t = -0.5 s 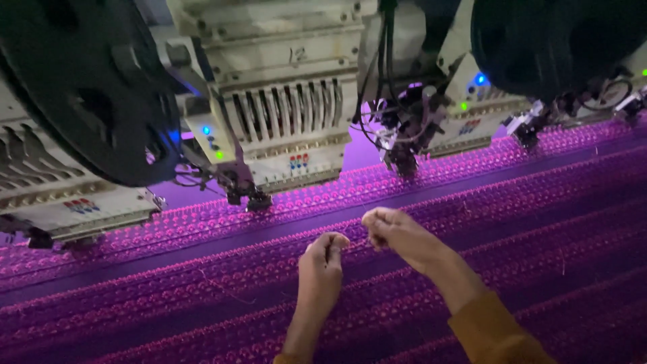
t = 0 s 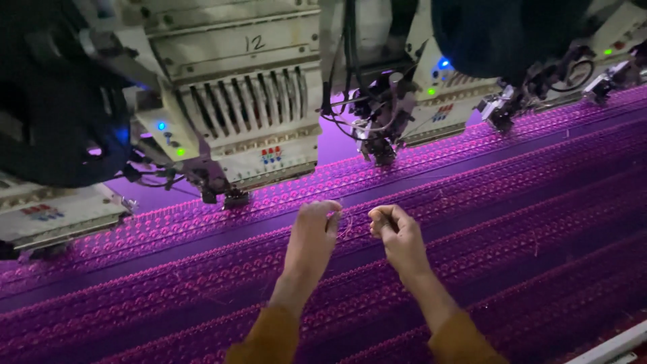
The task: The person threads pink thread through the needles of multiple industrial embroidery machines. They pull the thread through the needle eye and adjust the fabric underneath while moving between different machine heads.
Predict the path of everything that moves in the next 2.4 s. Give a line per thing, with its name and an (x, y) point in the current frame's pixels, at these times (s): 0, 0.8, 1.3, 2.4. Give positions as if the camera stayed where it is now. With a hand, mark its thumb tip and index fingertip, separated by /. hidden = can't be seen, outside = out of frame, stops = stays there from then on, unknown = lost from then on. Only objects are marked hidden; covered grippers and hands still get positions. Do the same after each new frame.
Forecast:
thin pink thread: (350, 219) (354, 215) (351, 226) (318, 230)
left hand: (342, 217)/(345, 213) (348, 213)/(346, 216) (337, 238)/(339, 240) (293, 235)/(295, 248)
right hand: (374, 215)/(370, 215) (366, 221)/(362, 220) (363, 225)/(359, 224) (340, 229)/(338, 223)

